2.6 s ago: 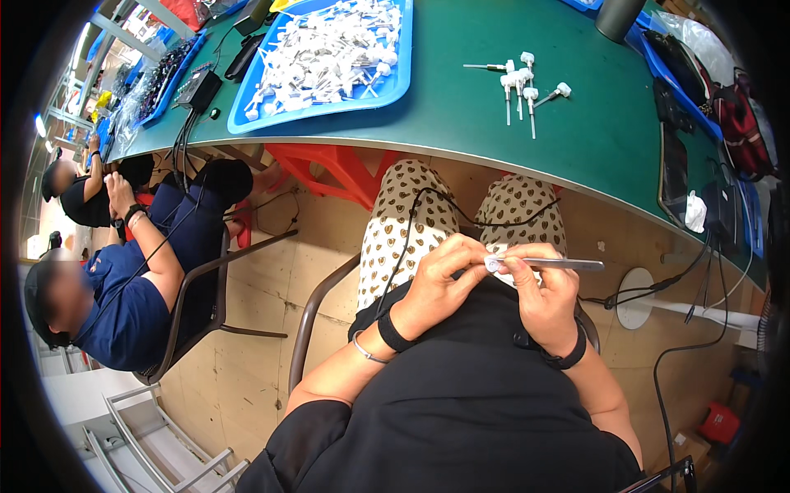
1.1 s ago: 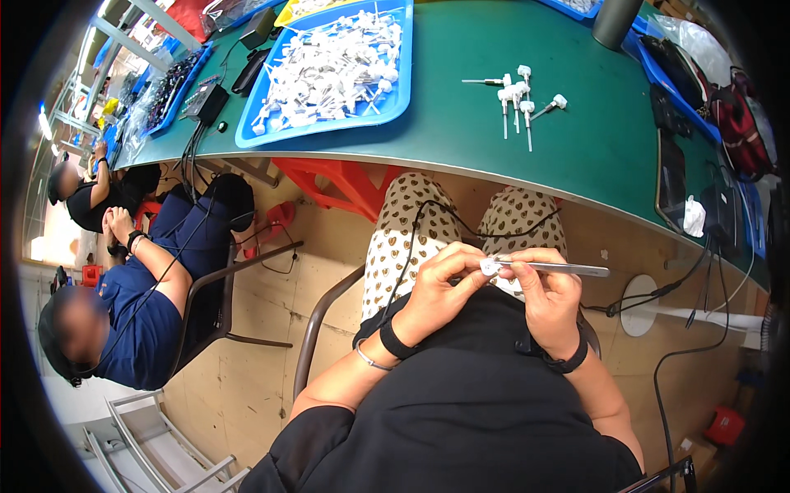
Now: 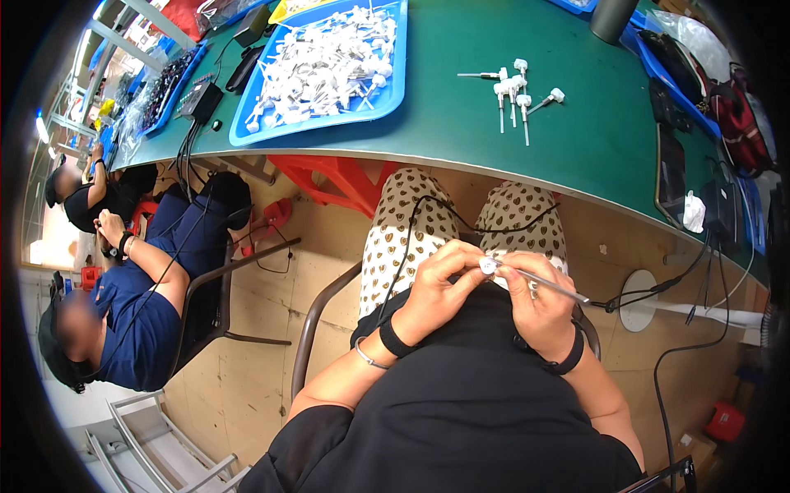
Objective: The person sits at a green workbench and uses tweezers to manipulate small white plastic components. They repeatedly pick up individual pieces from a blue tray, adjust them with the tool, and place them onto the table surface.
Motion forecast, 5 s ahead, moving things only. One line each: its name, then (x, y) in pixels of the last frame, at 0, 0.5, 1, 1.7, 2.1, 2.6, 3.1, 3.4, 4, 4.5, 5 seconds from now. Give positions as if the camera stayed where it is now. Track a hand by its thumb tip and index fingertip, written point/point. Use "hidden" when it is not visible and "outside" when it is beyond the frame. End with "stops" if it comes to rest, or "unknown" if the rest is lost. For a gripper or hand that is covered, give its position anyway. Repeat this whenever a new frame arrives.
metal tweezers: (544, 282) (549, 277) (547, 282) (540, 285) (558, 284) (569, 266) (581, 260) (593, 260) (584, 258) (558, 274) (551, 268)
white plastic pump with thin stem: (488, 265) (485, 264) (487, 265) (490, 265) (485, 260) (470, 237) hidden hidden hidden hidden hidden
white plastic pump with thin stem: (500, 95) (500, 95) (500, 95) (500, 95) (500, 95) (500, 95) (500, 95) (497, 139) (485, 238) (487, 267) (487, 270)
left hand: (485, 271)/(487, 263) (485, 268)/(490, 264) (487, 270)/(489, 265) (485, 271)/(489, 262) (484, 267)/(487, 260) (466, 239)/(471, 231) (436, 58)/(420, 39) (487, 99)/(470, 100) (485, 247)/(496, 231) (483, 270)/(488, 261) (483, 270)/(483, 267)
right hand: (503, 267)/(507, 261) (505, 267)/(510, 260) (502, 268)/(509, 260) (501, 267)/(506, 261) (510, 267)/(519, 258) (522, 261)/(527, 251) (538, 253)/(542, 243) (548, 250)/(553, 239) (554, 256)/(553, 238) (516, 272)/(515, 261) (508, 266)/(507, 261)

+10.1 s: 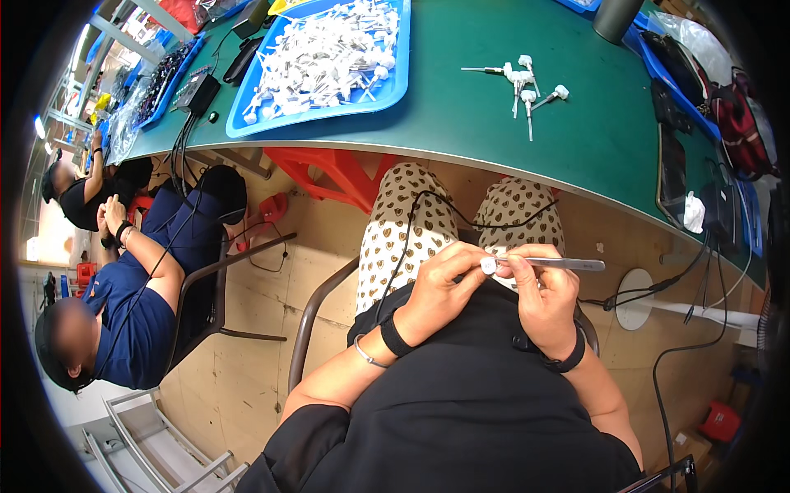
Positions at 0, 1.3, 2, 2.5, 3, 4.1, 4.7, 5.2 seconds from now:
left hand: (488, 268)/(491, 261) (488, 268)/(492, 257) (489, 269)/(492, 259) (489, 270)/(493, 260) (490, 269)/(493, 261) (487, 266)/(491, 259) (483, 262)/(484, 234) (482, 262)/(490, 236)
right hand: (510, 258)/(509, 258) (503, 266)/(502, 257) (506, 263)/(504, 257) (507, 263)/(504, 257) (509, 261)/(505, 256) (500, 268)/(503, 257) (518, 256)/(518, 246) (522, 252)/(520, 244)

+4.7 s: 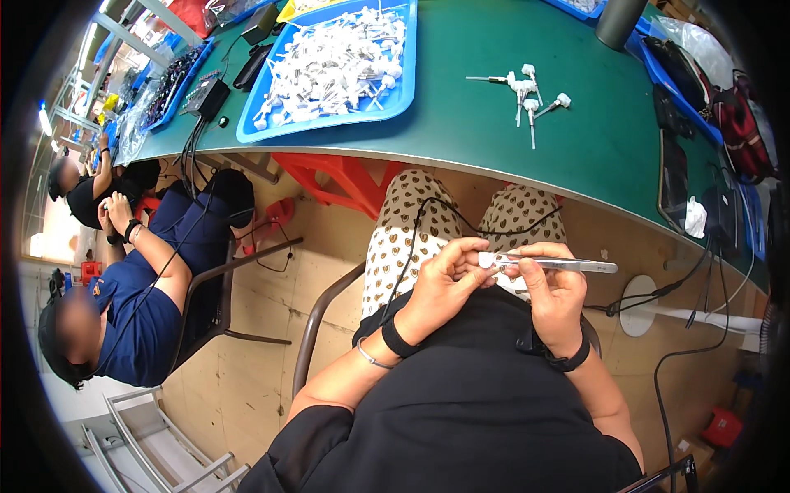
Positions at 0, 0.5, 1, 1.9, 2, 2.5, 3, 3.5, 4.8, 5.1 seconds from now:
metal tweezers: (559, 264) (557, 260) (554, 252) (504, 256) (504, 257) (564, 234) (568, 225) (599, 227) (569, 257) (557, 264)
white plastic pump with thin stem: (486, 260) (484, 259) (484, 263) (491, 269) (491, 271) (487, 265) (476, 238) hidden hidden hidden
white plastic pump with thin stem: (501, 79) (501, 79) (501, 79) (501, 79) (501, 79) (501, 79) (501, 79) (501, 79) (494, 264) (493, 269)
left hand: (486, 267)/(488, 240) (485, 267)/(493, 242) (483, 266)/(482, 247) (486, 277)/(492, 268) (486, 277)/(491, 268) (486, 266)/(490, 260) (485, 259)/(479, 221) (342, 30)/(316, 8) (489, 274)/(497, 258) (488, 277)/(495, 265)
right hand: (521, 261)/(521, 251) (524, 257)/(523, 249) (527, 249)/(522, 241) (487, 274)/(504, 277) (486, 274)/(503, 277) (550, 236)/(536, 252) (553, 234)/(530, 251) (592, 226)/(571, 230) (529, 265)/(528, 249) (515, 267)/(516, 257)

